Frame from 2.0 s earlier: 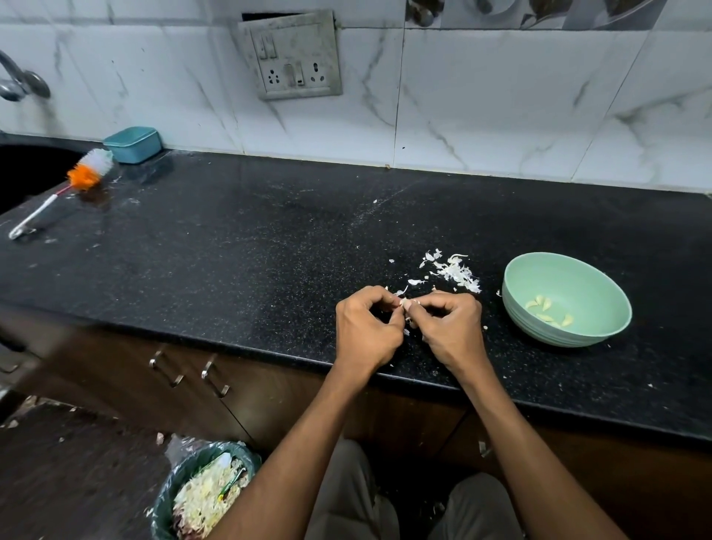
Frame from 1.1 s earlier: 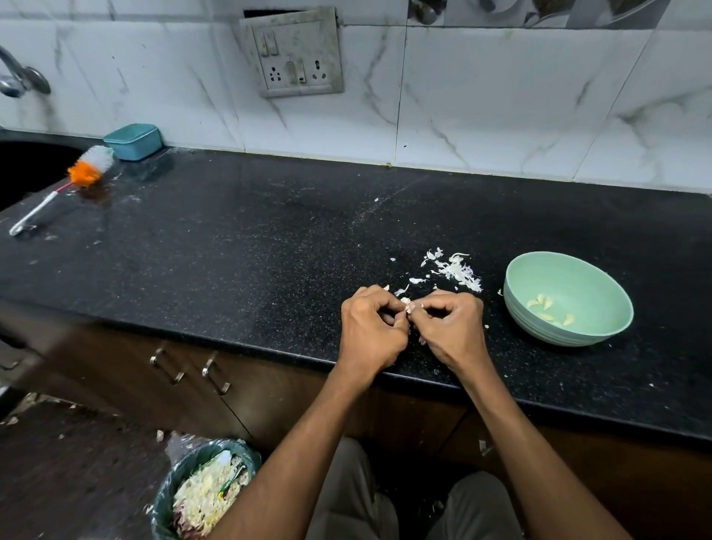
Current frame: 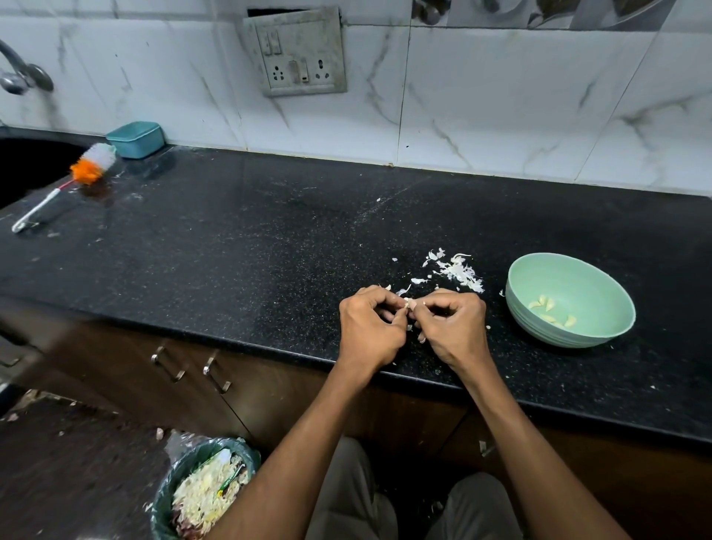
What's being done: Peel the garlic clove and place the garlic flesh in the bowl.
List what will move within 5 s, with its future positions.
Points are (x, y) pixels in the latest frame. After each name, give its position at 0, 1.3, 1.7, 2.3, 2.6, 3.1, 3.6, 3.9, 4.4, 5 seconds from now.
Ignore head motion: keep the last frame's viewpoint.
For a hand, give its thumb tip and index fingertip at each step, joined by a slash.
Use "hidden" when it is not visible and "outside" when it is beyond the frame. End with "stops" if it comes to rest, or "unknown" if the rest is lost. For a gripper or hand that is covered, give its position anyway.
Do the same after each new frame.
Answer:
left hand: (402, 311)/(403, 309) (402, 304)/(402, 301) (402, 303)/(403, 300) (392, 312)/(399, 309) (391, 315)/(400, 314) (406, 310)/(403, 303) (401, 301)/(401, 292) (403, 300)/(407, 291) (406, 304)/(409, 297) (404, 309)/(409, 303)
right hand: (414, 299)/(407, 306) (413, 301)/(409, 299) (411, 302)/(406, 302) (406, 310)/(403, 309) (409, 312)/(405, 314) (414, 305)/(411, 306) (424, 290)/(433, 319) (424, 303)/(417, 292) (414, 301)/(409, 303) (412, 305)/(410, 306)

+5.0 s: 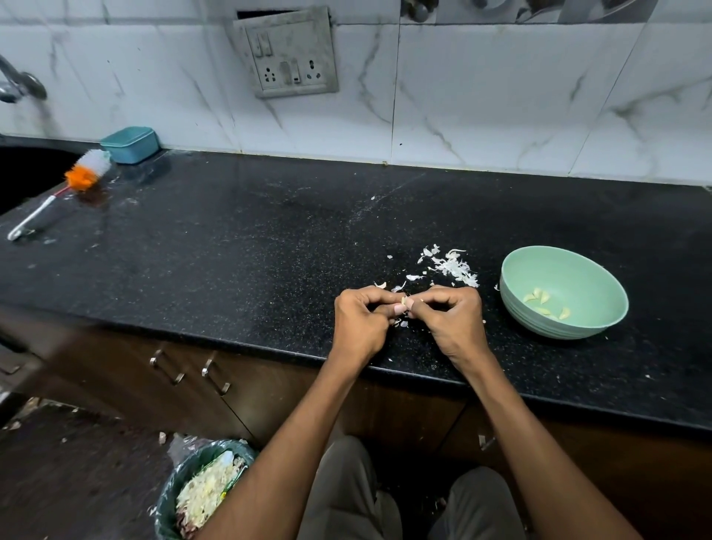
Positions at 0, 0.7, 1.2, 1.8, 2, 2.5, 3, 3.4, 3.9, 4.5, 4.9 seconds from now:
right hand: (407, 301)/(405, 303) (410, 297)/(408, 299) (409, 300)/(405, 296) (403, 308)/(401, 306) (404, 309)/(406, 316) (409, 304)/(403, 301) (412, 297)/(406, 295) (410, 300)/(405, 300) (431, 296)/(424, 313) (438, 291)/(433, 275) (436, 303)/(430, 287)

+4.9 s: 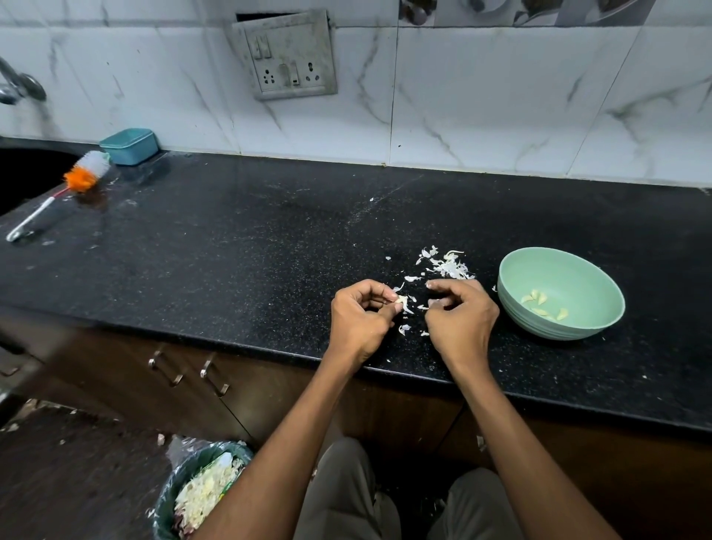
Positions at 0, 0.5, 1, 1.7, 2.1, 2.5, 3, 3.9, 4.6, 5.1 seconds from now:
small garlic clove: (400, 299) (401, 300) (400, 300) (434, 295) (516, 263) hidden hidden hidden hidden hidden
small garlic clove: hidden hidden hidden hidden hidden hidden (381, 302) (381, 302) (401, 301) (393, 299)
left hand: (399, 304)/(395, 302) (395, 301)/(397, 299) (389, 295)/(394, 301) (398, 304)/(400, 303) (402, 308)/(403, 305) (402, 311)/(404, 306) (370, 304)/(381, 279) (364, 297)/(370, 279) (404, 306)/(403, 292) (393, 306)/(402, 289)
right hand: (434, 303)/(428, 288) (428, 306)/(430, 267) (400, 306)/(402, 301) (441, 297)/(437, 295) (525, 270)/(522, 269) (543, 277)/(538, 274) (421, 301)/(427, 303) (409, 301)/(406, 302) (405, 307)/(411, 300) (421, 302)/(411, 283)

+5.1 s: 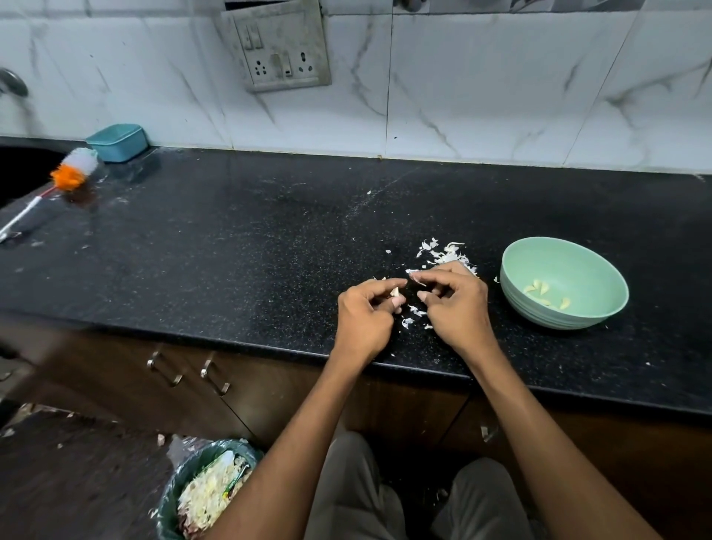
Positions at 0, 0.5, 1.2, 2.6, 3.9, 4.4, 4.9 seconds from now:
small garlic clove: (395, 293) (401, 291) (404, 300) (406, 301) stops
left hand: (395, 300)/(404, 282) (398, 299)/(402, 292) stops
right hand: (424, 295)/(413, 276) (420, 289)/(415, 277) (411, 301)/(403, 303) (417, 300)/(405, 310) (412, 304)/(401, 303) (415, 304)/(408, 309) (416, 305)/(412, 305)

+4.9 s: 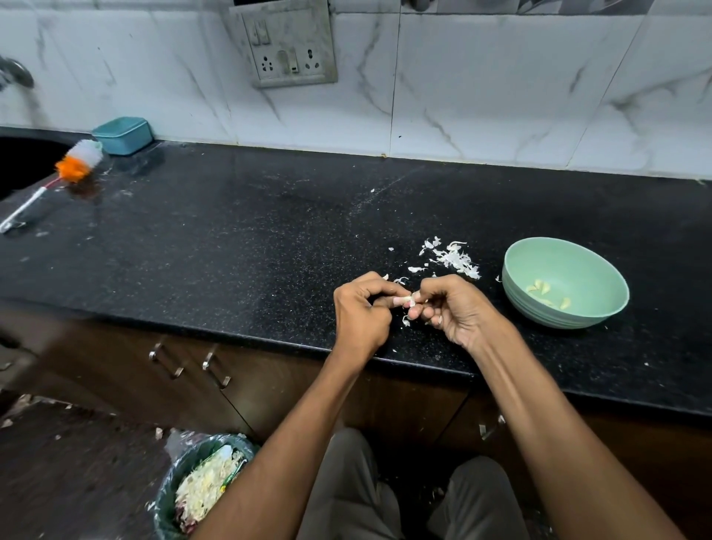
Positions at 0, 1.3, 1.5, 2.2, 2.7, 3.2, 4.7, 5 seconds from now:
small garlic clove: (412, 301) (400, 284) (403, 285) (403, 285) (398, 286) (398, 286) (397, 299) (396, 293)
left hand: (390, 300)/(404, 294) (392, 283)/(401, 277) (391, 290)/(401, 279) (398, 289)/(405, 283) (397, 293)/(400, 288) (395, 295)/(398, 289) (389, 295)/(394, 291) (388, 287)/(393, 289)
right hand: (418, 301)/(414, 301) (419, 289)/(408, 292) (408, 284)/(405, 288) (404, 289)/(413, 284) (401, 288)/(406, 282) (400, 289)/(404, 281) (404, 300)/(399, 302) (402, 298)/(397, 302)

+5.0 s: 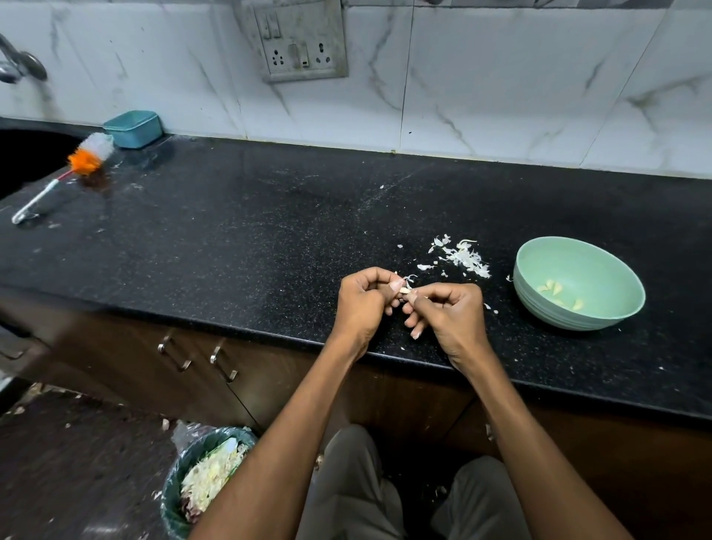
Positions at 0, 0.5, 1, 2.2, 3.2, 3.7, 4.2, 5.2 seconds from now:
right hand: (411, 296)/(406, 299) (410, 301)/(403, 304) (416, 305)/(407, 307) (417, 294)/(414, 304) (426, 279)/(418, 305) (405, 290)/(405, 277) (409, 293)/(408, 286) (406, 297)/(406, 291)

